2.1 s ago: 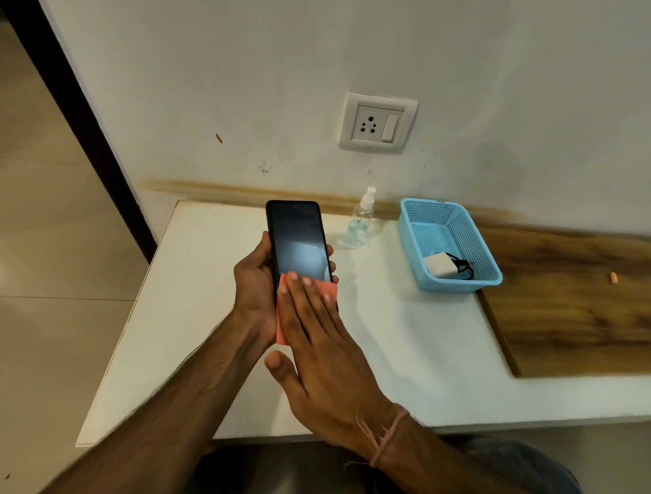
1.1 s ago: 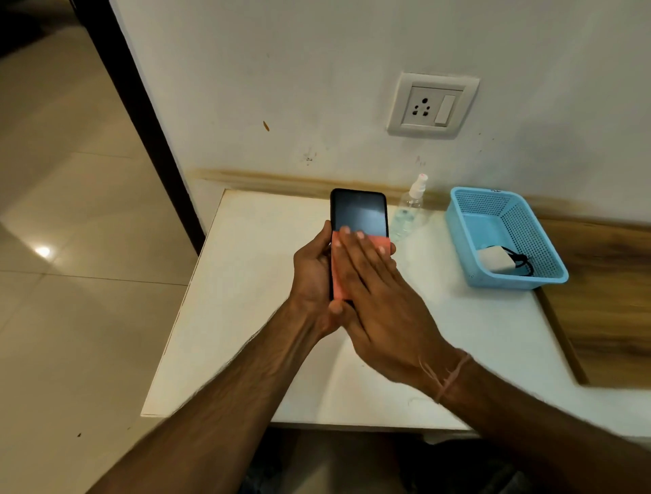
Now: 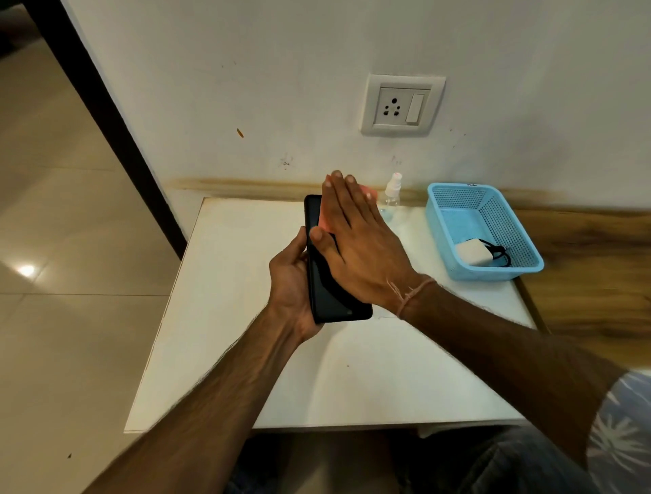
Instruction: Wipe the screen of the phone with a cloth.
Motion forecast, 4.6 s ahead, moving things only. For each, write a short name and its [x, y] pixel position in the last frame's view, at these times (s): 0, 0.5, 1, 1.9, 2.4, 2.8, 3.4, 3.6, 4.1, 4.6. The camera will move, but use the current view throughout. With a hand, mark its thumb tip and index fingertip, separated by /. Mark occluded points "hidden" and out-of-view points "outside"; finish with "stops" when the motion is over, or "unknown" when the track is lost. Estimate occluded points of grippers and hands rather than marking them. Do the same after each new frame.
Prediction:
black smartphone: [328, 273] [328, 255] [316, 283] [326, 212] [320, 255] [325, 253] [325, 261] [336, 292] [335, 246] [337, 256]
orange cleaning cloth: [346, 207] [336, 316] [331, 219] [322, 245] [342, 265] [343, 302] [342, 265] [317, 222] [330, 289] [344, 331]
left hand: [307, 230]/[343, 230] [300, 226]/[349, 236] [302, 231]/[340, 230] [302, 230]/[341, 234] [304, 231]/[349, 239] [301, 233]/[349, 240] [311, 233]/[352, 240] [316, 234]/[352, 237] [311, 230]/[362, 247] [311, 232]/[361, 244]
right hand: [315, 228]/[331, 183] [316, 369]/[317, 299] [298, 253]/[313, 203] [295, 277]/[304, 224] [321, 296]/[334, 242] [336, 325]/[337, 268] [341, 278]/[340, 231] [315, 226]/[327, 186] [304, 331]/[311, 269] [363, 361]/[322, 311]

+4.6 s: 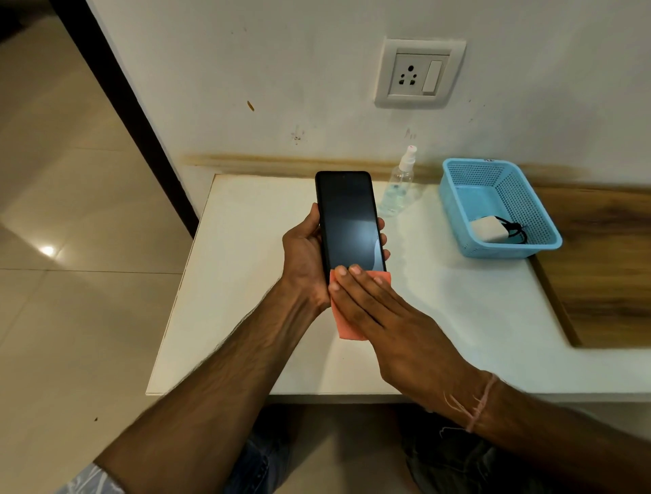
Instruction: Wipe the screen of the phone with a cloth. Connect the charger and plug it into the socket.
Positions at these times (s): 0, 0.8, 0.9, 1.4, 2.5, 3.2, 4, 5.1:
black smartphone: [350, 230] [355, 232] [355, 232] [372, 223] [389, 197] [383, 215] [376, 234] [360, 242]
orange cleaning cloth: [356, 304] [423, 251] [423, 254] [439, 261] stops
left hand: [323, 205]/[374, 218] [321, 209]/[362, 215] [319, 210]/[362, 215] [323, 206]/[367, 214] [328, 196]/[359, 201] [322, 195]/[359, 200] [320, 210]/[349, 213] [319, 221]/[330, 228]
right hand: [374, 334]/[334, 284] [439, 279]/[420, 255] [430, 278]/[419, 258] [395, 216]/[363, 219] [406, 217]/[375, 214] [394, 211]/[360, 212] [386, 217]/[364, 217] [371, 231]/[364, 233]

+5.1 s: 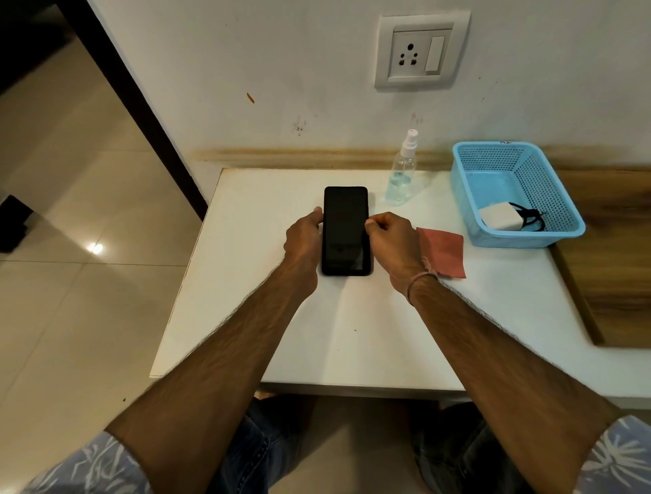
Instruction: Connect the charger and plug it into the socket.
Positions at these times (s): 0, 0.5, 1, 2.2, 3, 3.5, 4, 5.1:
black smartphone: [346, 230] [350, 228] [384, 257] stops
white charger adapter: [500, 217] [500, 217] [500, 217] [523, 183] [434, 175] [399, 195] [377, 196] [320, 156]
black charging cable: [531, 217] [531, 217] [531, 217] [540, 202] [475, 195] [444, 226] [445, 254] [395, 283]
left hand: [317, 211]/[329, 219] [322, 212]/[323, 224] [472, 190]/[460, 180] [535, 199]/[517, 173] [456, 181]/[431, 176] [420, 198]/[399, 194] [396, 220]/[380, 182] [341, 145]/[341, 141]
right hand: [372, 221]/[366, 223] [366, 224]/[367, 224] [516, 178]/[503, 169] [547, 182]/[535, 177] [517, 178]/[507, 163] [494, 201]/[483, 196] [484, 187]/[466, 173] [466, 284]/[456, 264]

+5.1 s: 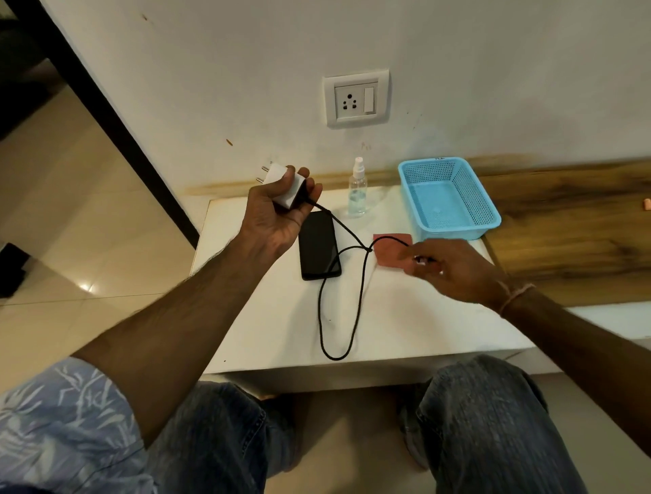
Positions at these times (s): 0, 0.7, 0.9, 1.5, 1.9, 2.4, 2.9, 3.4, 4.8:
white charger adapter: [285, 185] [320, 173] [315, 171] [291, 172] [275, 169] [288, 175] [302, 178] [330, 150] [349, 113]
black charging cable: [351, 275] [334, 279] [337, 278] [344, 277] [362, 288] [368, 290] [364, 303] [365, 298] [360, 273]
left hand: [299, 176]/[299, 173] [334, 168]/[336, 162] [329, 165]/[330, 161] [305, 162]/[307, 161] [288, 158]/[289, 158] [302, 174]/[304, 169] [307, 176]/[308, 164] [329, 177]/[310, 147] [347, 135]/[334, 117]
right hand: [406, 270]/[399, 257] [372, 234]/[351, 234] [354, 246]/[360, 242] [407, 267]/[398, 221] [477, 259]/[461, 249] [444, 239]/[445, 224] [304, 183]/[307, 160] [339, 152]/[355, 132] [355, 111]/[364, 109]

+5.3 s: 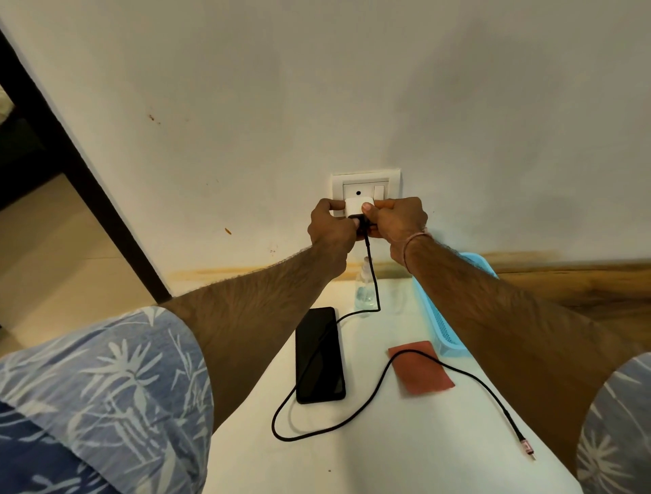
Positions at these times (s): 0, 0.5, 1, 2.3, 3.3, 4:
black smartphone: [319, 354] [319, 354] [319, 354] [318, 339] [329, 353] [307, 342]
black charging cable: [371, 394] [372, 395] [370, 397] [391, 391] [367, 391] [346, 390]
left hand: [356, 229]/[344, 210] [355, 231]/[345, 209] [355, 230]/[344, 211] [294, 394]/[353, 372] [341, 396]/[339, 324] [336, 366]/[299, 310]
right hand: [364, 206]/[374, 204] [364, 207]/[375, 205] [365, 209]/[374, 208] [514, 437]/[513, 439] [376, 323]/[389, 335] [324, 310]/[332, 308]

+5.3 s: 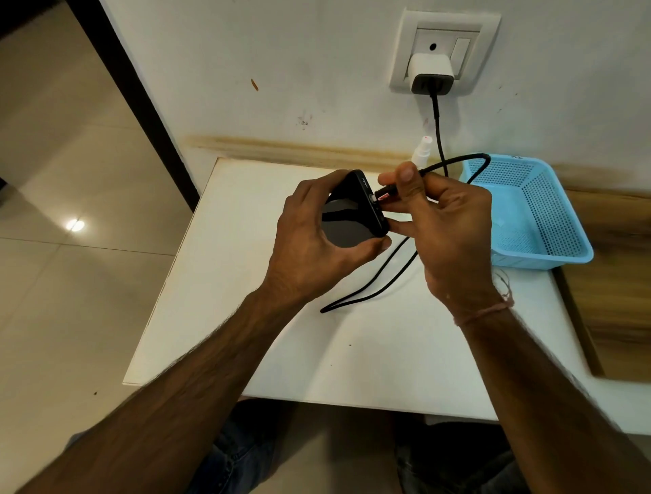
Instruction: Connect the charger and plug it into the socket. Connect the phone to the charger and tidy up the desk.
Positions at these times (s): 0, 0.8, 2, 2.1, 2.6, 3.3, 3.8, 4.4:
black smartphone: [354, 211] [366, 206] [338, 246] [318, 244] [311, 211] [305, 174] [309, 175] [302, 176]
black charging cable: [397, 263] [398, 264] [400, 244] [391, 244] [388, 256] [391, 252] [390, 251] [394, 258]
left hand: [385, 239]/[346, 174] [397, 235]/[356, 173] [325, 279]/[323, 223] [307, 272]/[308, 222] [300, 237]/[295, 195] [284, 193]/[281, 155] [294, 200]/[284, 161] [352, 298]/[344, 293]
right hand: [404, 168]/[389, 172] [398, 164]/[398, 174] [378, 246]/[378, 267] [359, 254]/[370, 270] [328, 239]/[337, 210] [330, 198]/[336, 173] [338, 196]/[352, 152] [406, 220]/[395, 208]

